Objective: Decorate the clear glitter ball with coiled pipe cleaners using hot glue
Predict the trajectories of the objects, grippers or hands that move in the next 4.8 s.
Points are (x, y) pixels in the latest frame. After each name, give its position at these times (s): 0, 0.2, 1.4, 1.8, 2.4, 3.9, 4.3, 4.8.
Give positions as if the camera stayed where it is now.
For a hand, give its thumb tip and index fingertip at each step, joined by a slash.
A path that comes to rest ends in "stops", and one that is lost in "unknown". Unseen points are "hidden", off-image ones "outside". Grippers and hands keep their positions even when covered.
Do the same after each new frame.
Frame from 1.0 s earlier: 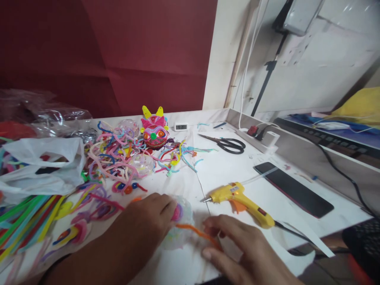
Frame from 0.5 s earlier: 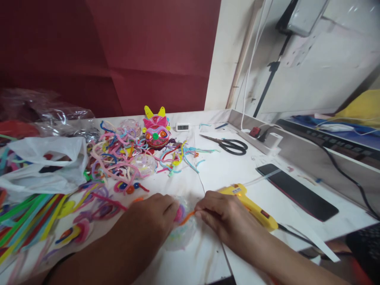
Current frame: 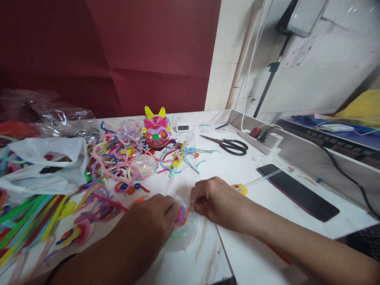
clear glitter ball with pink coil: (180, 226) (181, 226) (176, 227) (178, 222) hidden hidden (174, 229) (173, 229)
orange pipe cleaner: (187, 214) (187, 212) hidden (237, 215) (245, 232) (246, 235) (255, 241) (192, 221)
left hand: (166, 216)/(174, 221) (169, 213)/(175, 222) (165, 231)/(174, 210) (180, 238)/(171, 211) unknown

